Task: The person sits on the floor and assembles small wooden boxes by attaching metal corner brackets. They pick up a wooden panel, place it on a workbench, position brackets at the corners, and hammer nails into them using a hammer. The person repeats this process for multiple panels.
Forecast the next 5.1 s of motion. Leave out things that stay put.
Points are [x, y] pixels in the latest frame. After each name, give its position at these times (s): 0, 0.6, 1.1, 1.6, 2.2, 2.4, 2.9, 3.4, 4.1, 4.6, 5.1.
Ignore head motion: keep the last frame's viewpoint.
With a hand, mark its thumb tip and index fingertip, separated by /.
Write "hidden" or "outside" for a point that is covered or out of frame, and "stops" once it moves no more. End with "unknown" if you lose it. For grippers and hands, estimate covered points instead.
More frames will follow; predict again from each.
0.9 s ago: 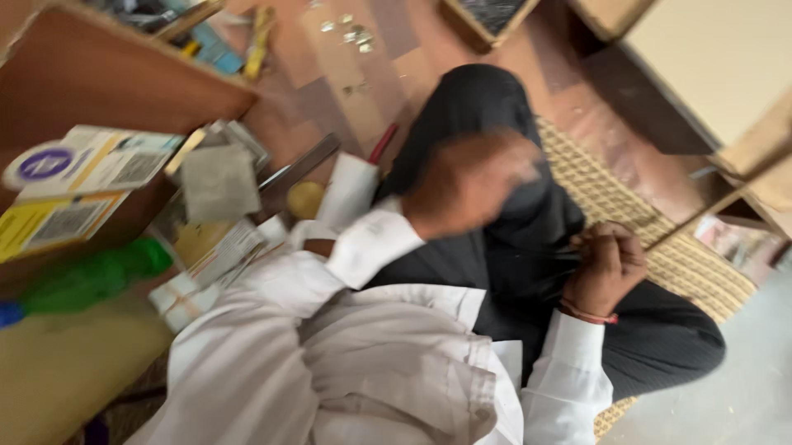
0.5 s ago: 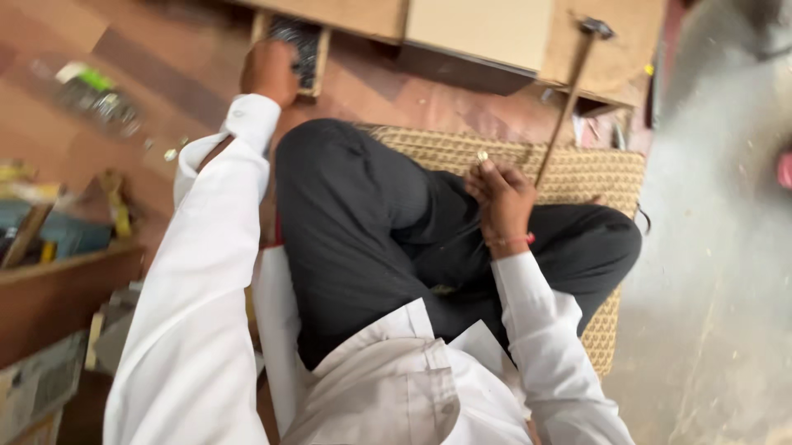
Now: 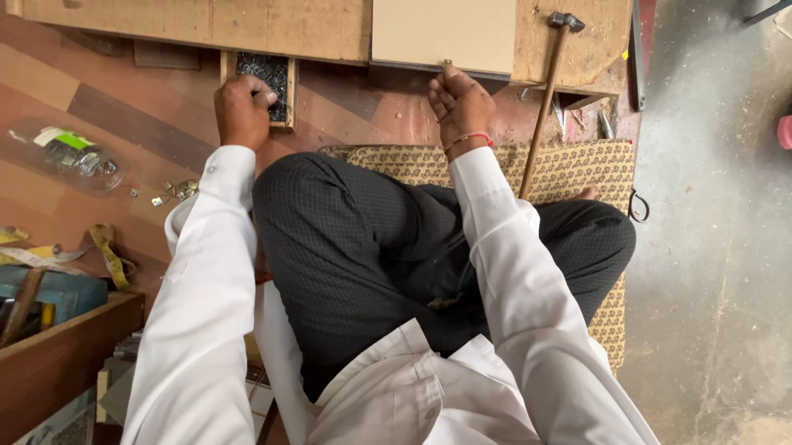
wooden-handled hammer: [548, 93] [548, 93] [548, 93] [548, 93] [548, 93] [548, 93] [548, 93] [539, 81] [480, 102] [487, 89] [486, 97]
left hand: [270, 95]/[265, 94] [269, 94]/[266, 92] [343, 47]/[346, 49] [435, 53]/[440, 55] [434, 56]/[439, 57] [437, 58]/[440, 58] [441, 57]/[440, 62] [443, 53]/[443, 62] [441, 53]/[438, 57] [440, 62]/[438, 62] [416, 58]/[434, 36]
right hand: [454, 69]/[448, 70] [452, 66]/[444, 68] [449, 63]/[445, 70] [452, 69]/[445, 71] [452, 69]/[446, 74] [453, 71]/[446, 74] [449, 70]/[442, 72] [512, 138]/[519, 122] [490, 172]/[492, 138] stops

